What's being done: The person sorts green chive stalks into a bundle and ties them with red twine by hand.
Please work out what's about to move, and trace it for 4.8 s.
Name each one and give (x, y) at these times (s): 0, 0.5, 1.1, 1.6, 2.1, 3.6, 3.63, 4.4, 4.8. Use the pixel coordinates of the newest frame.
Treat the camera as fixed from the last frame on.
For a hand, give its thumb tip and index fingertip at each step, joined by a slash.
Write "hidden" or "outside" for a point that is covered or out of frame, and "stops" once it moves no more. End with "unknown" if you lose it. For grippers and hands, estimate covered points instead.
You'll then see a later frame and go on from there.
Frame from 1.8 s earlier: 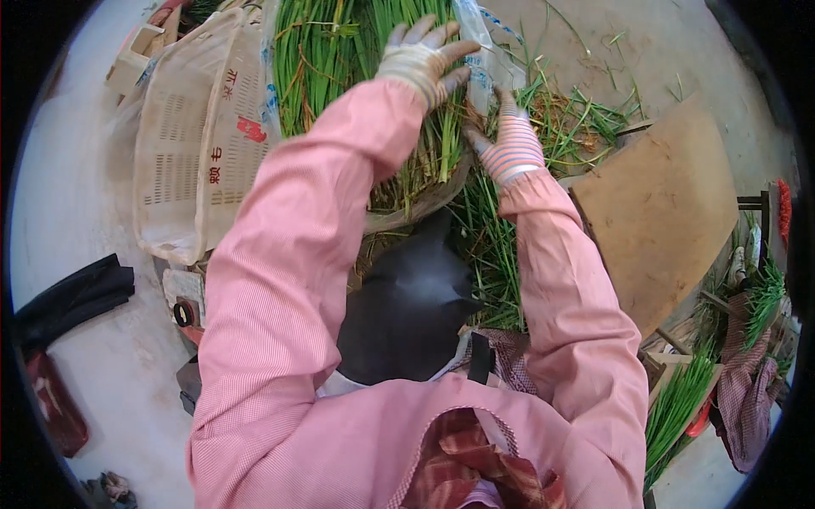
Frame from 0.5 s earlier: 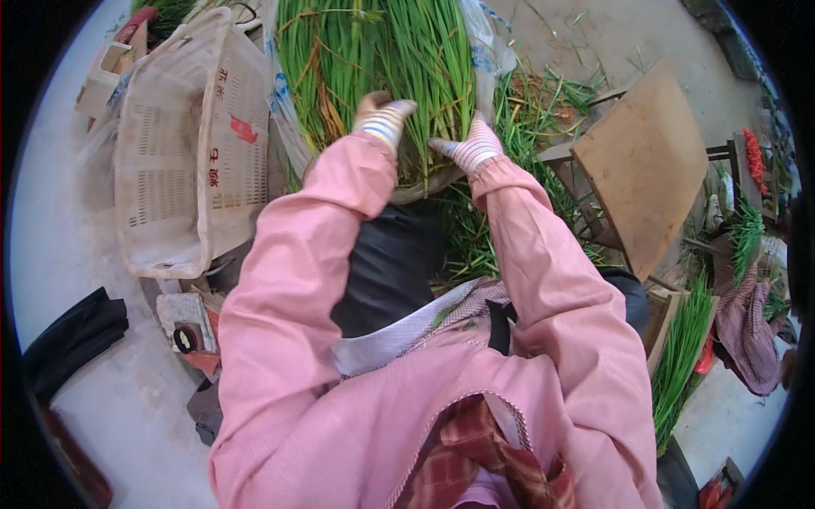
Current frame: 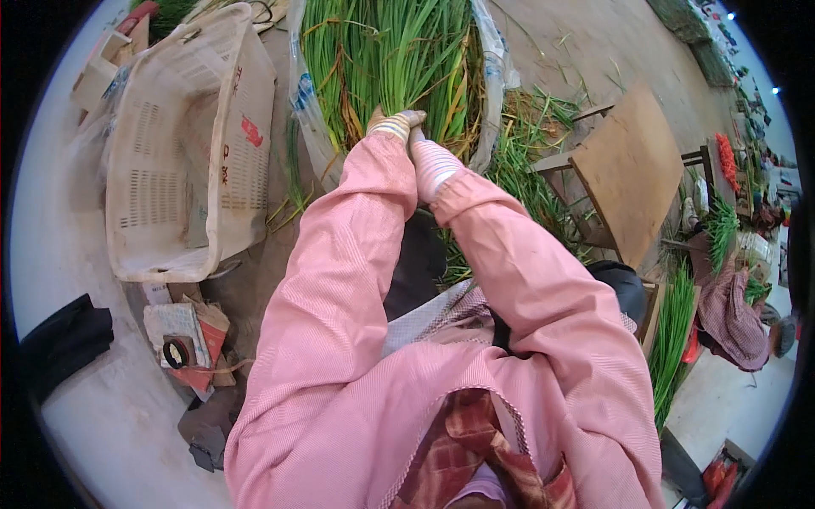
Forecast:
bunch of green chives: (405, 64) (348, 87) (358, 91) (381, 104) (395, 136) (523, 103) (523, 105) (612, 159) (639, 207)
left hand: (431, 109)/(390, 104) (366, 107)/(375, 107) (369, 113)/(378, 111) (415, 149)/(419, 143) (433, 194)/(442, 185) (486, 260)/(490, 214) (485, 258)/(490, 212) (507, 264)/(524, 222) (528, 213)/(544, 184)
right hand: (395, 147)/(400, 145) (418, 160)/(435, 149) (420, 155)/(431, 131) (473, 174)/(468, 164) (455, 235)/(448, 217) (553, 201)/(569, 164) (547, 212)/(561, 183) (614, 251)/(608, 190) (675, 237)/(650, 185)

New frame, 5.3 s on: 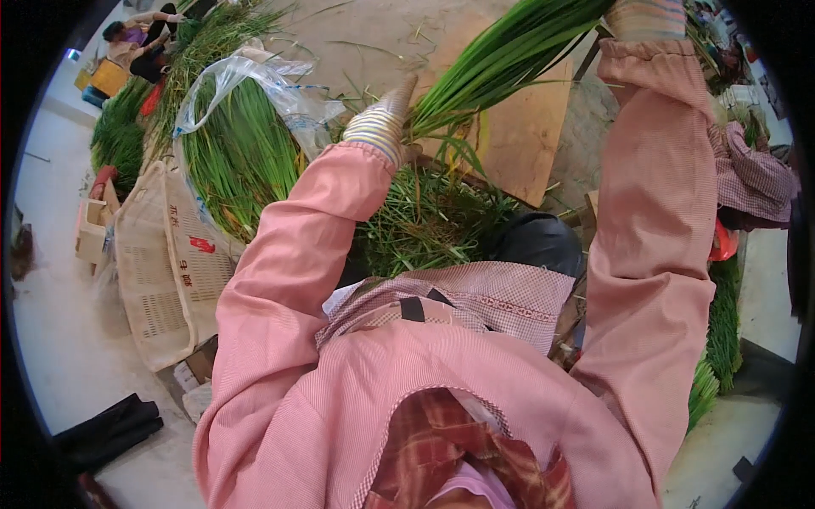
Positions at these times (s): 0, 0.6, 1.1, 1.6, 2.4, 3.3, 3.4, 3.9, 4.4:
bunch of green chives: (509, 53) (530, 64) (384, 199) (380, 270) (351, 269) (347, 266) (350, 265) stops
handful of wilted chive leaves: hidden hidden hidden hidden (562, 119) (520, 153) (490, 185) (401, 177) (570, 154)
left hand: (412, 137)/(408, 86) (410, 103)/(481, 130) (399, 191)/(407, 194) (367, 351)/(390, 318) (362, 333)/(373, 298) (342, 306)/(364, 299) (343, 308)/(364, 300) (346, 303)/(369, 297) (343, 297)/(372, 295)

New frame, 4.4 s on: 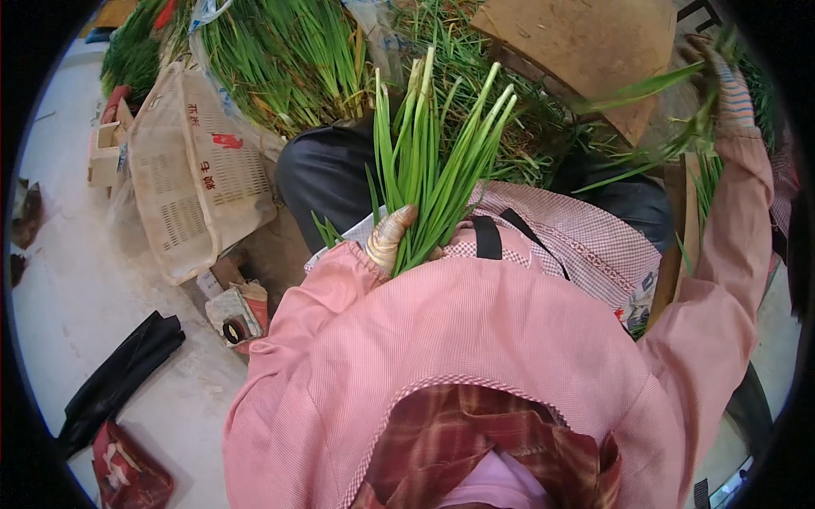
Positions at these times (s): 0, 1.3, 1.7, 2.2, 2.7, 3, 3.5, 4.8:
bunch of green chives: (427, 168) (425, 185) (439, 184) (443, 196) (441, 189) (446, 191) (422, 188) (418, 191)
handful of wilted chive leaves: (681, 108) (443, 80) hidden hidden hidden hidden hidden hidden
left hand: (410, 206)/(441, 205) (424, 244)/(426, 215) (437, 250)/(436, 213) (435, 251)/(436, 220) (433, 249)/(432, 218) (436, 254)/(436, 223) (407, 229)/(425, 216) (399, 219)/(423, 214)
right hand: (702, 44)/(690, 35) (477, 104)/(479, 87) (454, 134)/(443, 111) (435, 158)/(429, 160) (462, 94)/(466, 82) (413, 118)/(418, 118) outside (438, 121)/(433, 111)

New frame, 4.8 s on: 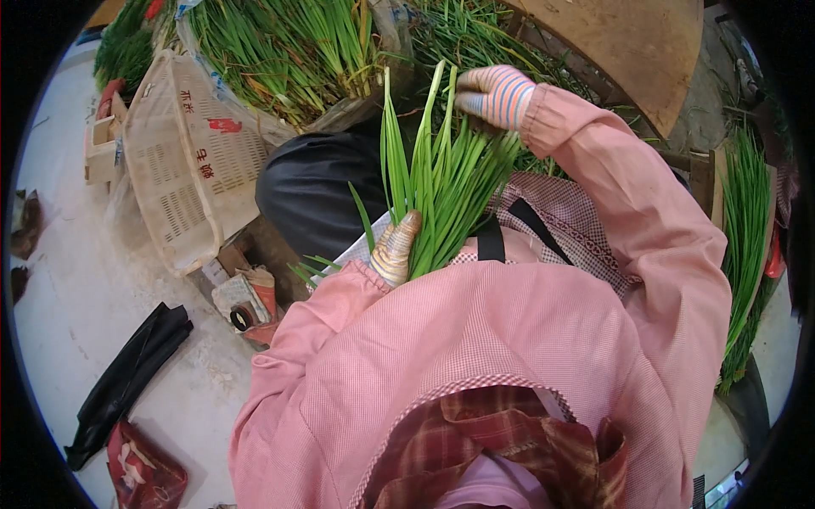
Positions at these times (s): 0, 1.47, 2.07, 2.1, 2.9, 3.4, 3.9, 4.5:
bunch of green chives: (436, 178) (428, 172) (425, 170) (426, 170) (431, 174) (435, 187) (427, 166) (456, 173)
left hand: (415, 211)/(440, 202) (416, 237)/(425, 208) (436, 252)/(434, 211) (436, 251)/(434, 210) (434, 260)/(429, 219) (414, 275)/(435, 209) (409, 242)/(426, 202) (434, 222)/(444, 182)
right hand: (458, 100)/(452, 88) outside (483, 95)/(482, 96) (484, 94)/(483, 94) (643, 3)/(637, 4) (485, 96)/(465, 106) (489, 65)/(483, 67) (406, 97)/(404, 96)

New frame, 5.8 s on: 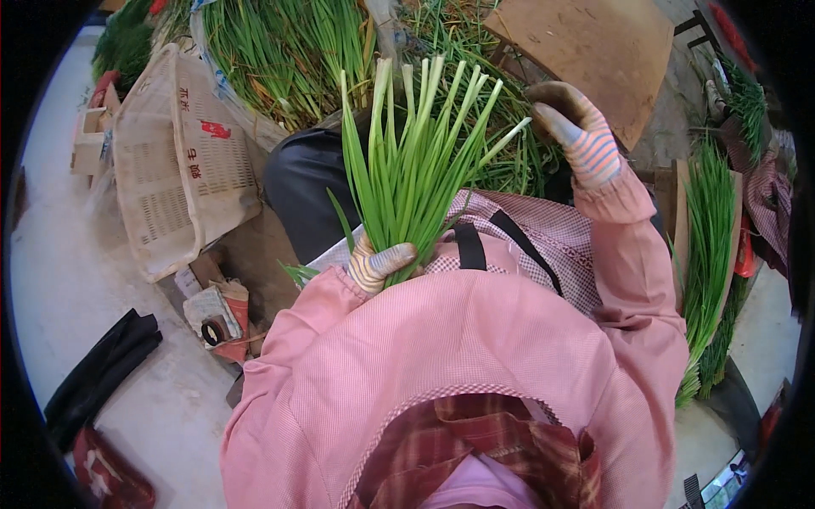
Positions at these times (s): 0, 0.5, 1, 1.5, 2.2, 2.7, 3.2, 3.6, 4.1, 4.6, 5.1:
bunch of green chives: (407, 172) (428, 176) (418, 179) (362, 176) (446, 160) (546, 188) (595, 67) (617, 55) (653, 29) hidden (582, 64)
left hand: (410, 250)/(420, 215) (431, 256)/(433, 221) (428, 252)/(429, 209) (368, 260)/(381, 221) (424, 258)/(433, 199) (474, 250)/(503, 192) (315, 154)/(289, 109) (470, 244)/(484, 219) (452, 220)/(457, 194) (527, 235)/(543, 218) (551, 82)/(586, 111)
right hand: (538, 111)/(533, 95) (481, 142)/(470, 127) (456, 133)/(451, 122) (521, 121)/(526, 118) (496, 102)/(447, 73) (647, 138)/(613, 119) (661, 32)/(643, 11) unknown

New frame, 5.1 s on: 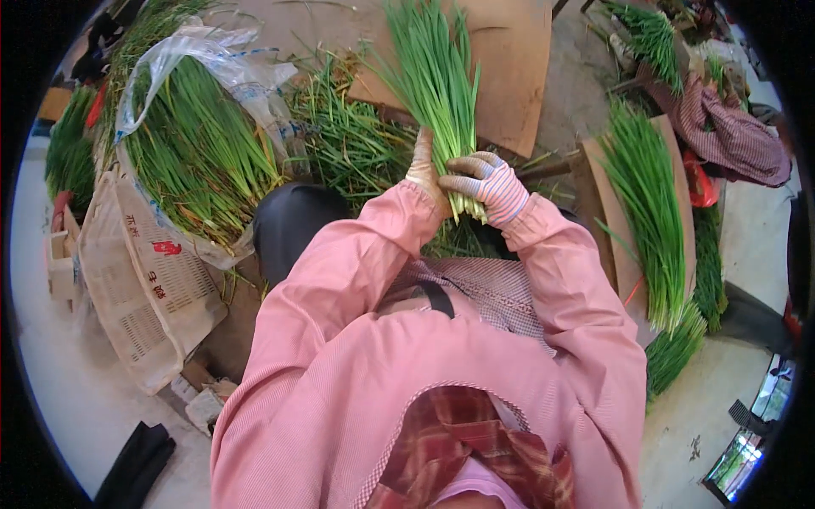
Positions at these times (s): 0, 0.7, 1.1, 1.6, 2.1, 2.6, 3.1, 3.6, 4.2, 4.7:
bunch of green chives: (443, 95) (446, 121) (444, 116) (430, 116) (433, 123) (423, 121) (423, 120) (423, 127) (427, 123) (424, 116)
left hand: (420, 127)/(466, 137) (433, 145)/(455, 144) (462, 198)/(469, 170) (425, 174)/(446, 176) (424, 177)/(447, 177) (435, 196)/(437, 178) (415, 170)/(433, 170) (433, 192)/(430, 169) (441, 200)/(431, 171) (425, 182)/(436, 178)
right hand: (462, 197)/(445, 180) (517, 170)/(504, 158) (462, 165)/(460, 145) (551, 94)/(546, 88) (460, 175)/(450, 170) (456, 158)/(458, 157) (440, 162)/(443, 162) (440, 174)/(436, 169) (436, 165)/(447, 166) (431, 176)/(447, 167)

